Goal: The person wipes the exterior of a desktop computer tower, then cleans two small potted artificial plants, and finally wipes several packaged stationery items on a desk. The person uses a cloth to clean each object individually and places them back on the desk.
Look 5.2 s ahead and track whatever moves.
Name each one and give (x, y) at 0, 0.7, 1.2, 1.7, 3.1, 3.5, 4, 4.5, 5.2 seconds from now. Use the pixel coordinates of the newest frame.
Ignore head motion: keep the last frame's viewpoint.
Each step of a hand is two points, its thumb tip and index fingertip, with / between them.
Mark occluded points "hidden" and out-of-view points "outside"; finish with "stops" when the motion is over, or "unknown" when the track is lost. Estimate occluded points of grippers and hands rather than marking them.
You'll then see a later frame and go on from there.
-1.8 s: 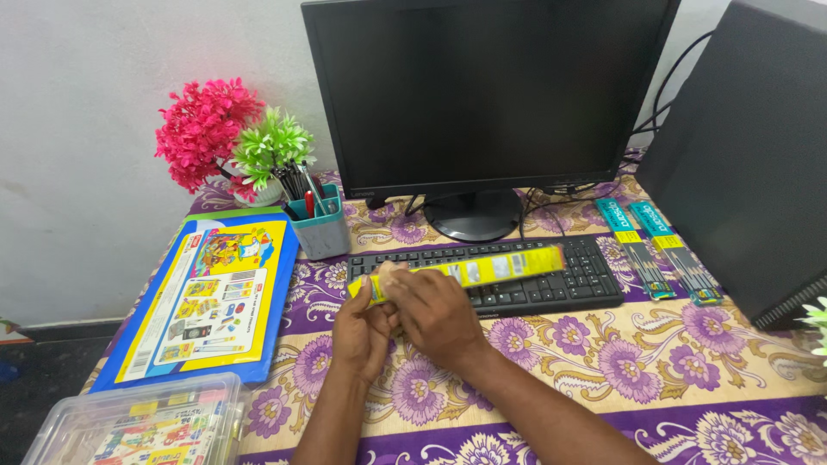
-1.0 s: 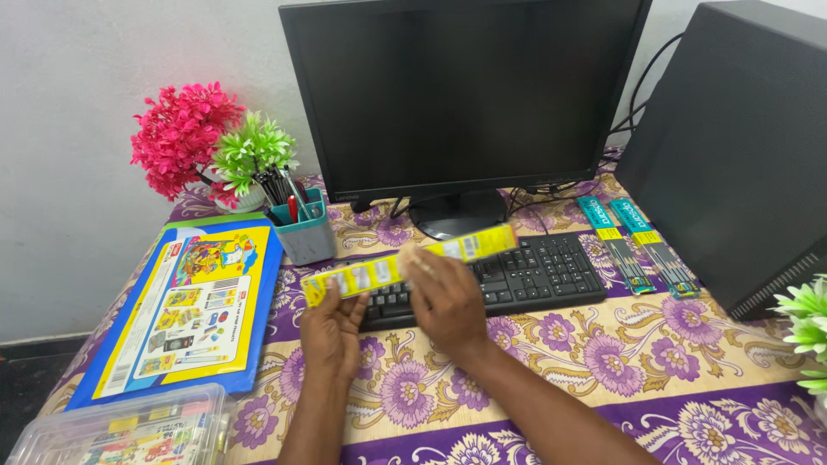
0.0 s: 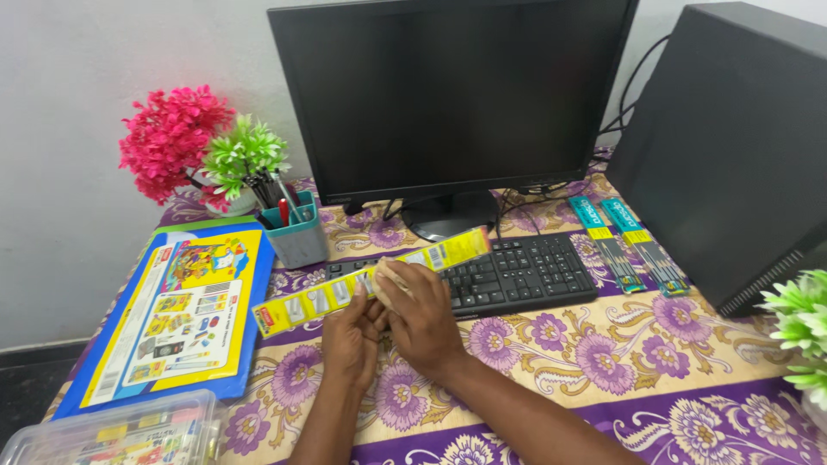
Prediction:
long yellow ruler packet: (373, 282) (352, 284) (355, 283) (343, 281) (353, 278) (373, 283) (396, 289) (396, 285) (338, 280)
beige cleaning cloth: (386, 278) (387, 274) (425, 257) (447, 266) (398, 307) (406, 265) (360, 279) (371, 281) (438, 253)
left hand: (356, 287)/(372, 279) (333, 290)/(346, 274) (337, 289)/(350, 275) (324, 289)/(337, 282) (295, 289)/(314, 262) (306, 290)/(347, 260) (316, 296)/(366, 282) (288, 295)/(372, 275) (290, 289)/(314, 268)
right hand: (390, 308)/(379, 276) (401, 299)/(386, 270) (423, 273)/(418, 247) (468, 255)/(467, 231) (402, 304)/(393, 289) (404, 285)/(406, 251) (360, 329)/(342, 306) (371, 322)/(356, 293) (445, 276)/(435, 266)

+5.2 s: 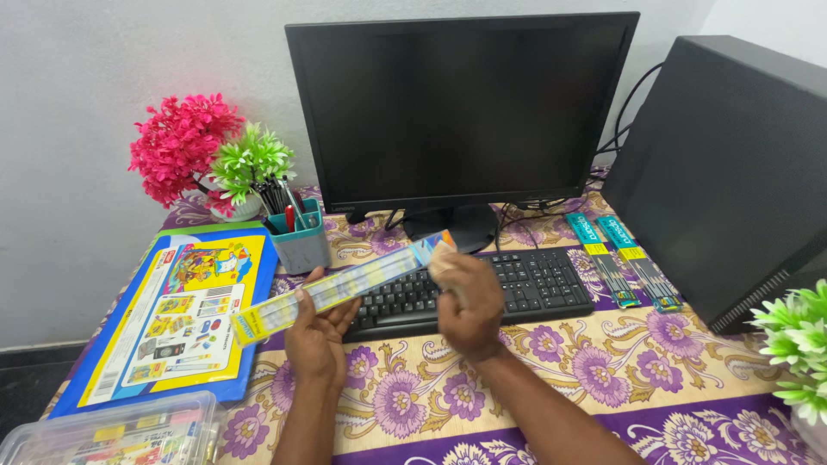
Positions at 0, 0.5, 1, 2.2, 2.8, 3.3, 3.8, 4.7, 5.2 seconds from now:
long yellow ruler packet: (345, 285) (363, 290) (393, 290) (436, 281) (396, 275) (408, 285) (602, 294) (639, 260) (651, 271)
beige cleaning cloth: (443, 262) (436, 262) (385, 290) (373, 291) (396, 309) (417, 329) stops
left hand: (299, 292)/(323, 272) (312, 294)/(340, 275) (304, 296)/(371, 277) (342, 294)/(373, 283) (304, 290)/(339, 271) (305, 293)/(339, 278) (395, 300)/(415, 306) (525, 360)/(533, 358) (531, 368)/(537, 364)
right hand: (452, 285)/(443, 274) (440, 282)/(431, 262) (388, 316)/(374, 285) (385, 320)/(367, 292) (391, 339)/(376, 319) (443, 305)/(440, 281) (610, 321)/(621, 301) (626, 269)/(644, 263) (604, 270)/(613, 262)

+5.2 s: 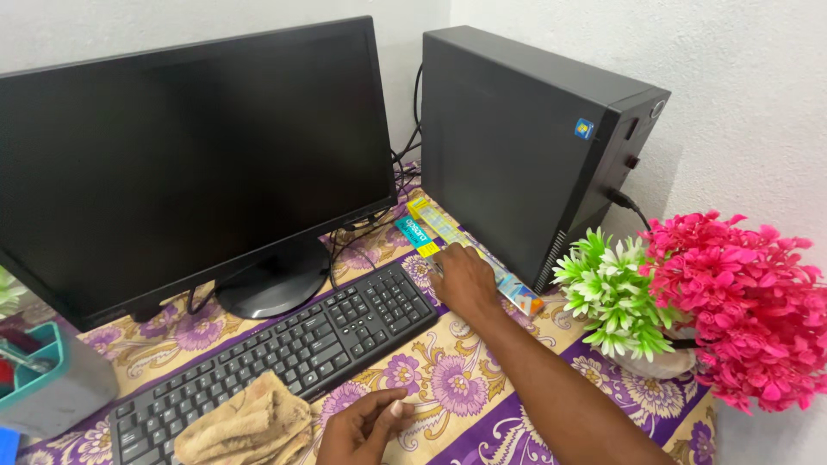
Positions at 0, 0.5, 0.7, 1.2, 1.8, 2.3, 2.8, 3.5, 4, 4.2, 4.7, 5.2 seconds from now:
beige cleaning cloth: (246, 426) (246, 426) (246, 426) (246, 426) (246, 426) (246, 426) (217, 450) (275, 414) (229, 416) (236, 418) (208, 431) (236, 452)
black keyboard: (278, 368) (278, 368) (278, 368) (278, 369) (281, 360) (294, 359) stops
left hand: (396, 407)/(403, 396) (394, 407)/(400, 395) (392, 405)/(399, 389) (163, 432)/(99, 441) (177, 442)/(116, 442) (172, 442)/(119, 438) (147, 453)/(121, 437) outside/(122, 446) (232, 456)/(219, 422) (184, 452)/(185, 420) (139, 463)/(153, 433) outside/(175, 428)
right hand: (432, 274)/(438, 262) (412, 273)/(413, 263) (389, 292)/(384, 282) (383, 371)/(364, 275) (382, 353)/(375, 266) (319, 378)/(308, 347) outside (276, 387)/(249, 383) (255, 411)/(222, 381) (262, 390)/(249, 359) (255, 403)/(260, 407) (238, 446)/(240, 408)

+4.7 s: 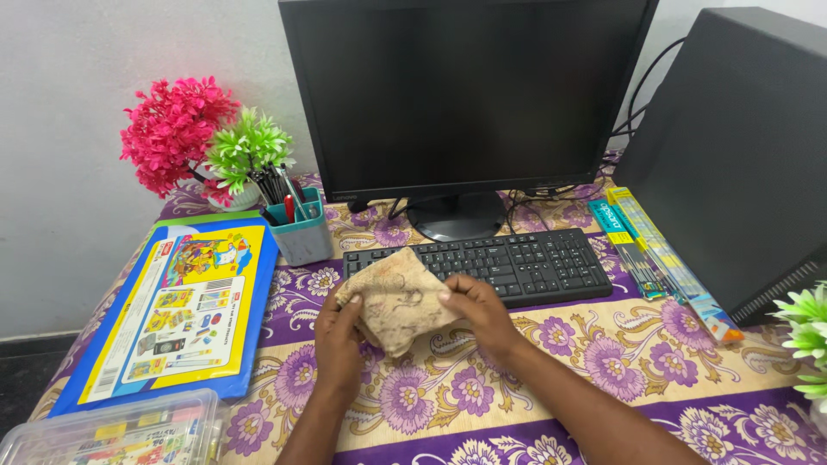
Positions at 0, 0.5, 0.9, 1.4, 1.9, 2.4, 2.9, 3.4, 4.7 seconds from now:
beige cleaning cloth: (398, 301) (411, 326) (404, 322) (406, 325) (406, 325) (406, 325) (406, 325) (406, 325) (483, 264)
yellow drawing book: (177, 310) (177, 310) (177, 310) (177, 310) (183, 302) (145, 311) (152, 298) (427, 193) (497, 268)
left hand: (358, 298)/(366, 284) (366, 314)/(380, 287) (357, 302)/(350, 277) (179, 317)/(156, 321) (149, 327)/(116, 341) (76, 317)/(86, 329) (41, 336)/(79, 292) (335, 253)/(326, 230) (426, 276)/(417, 283)
right hand: (439, 295)/(437, 302) (415, 322)/(418, 297) (411, 319)/(426, 279) (305, 326)/(305, 312) (231, 330)/(243, 309) (201, 313)/(219, 292) (241, 279)/(229, 272) (478, 217)/(467, 199) (499, 275)/(497, 252)

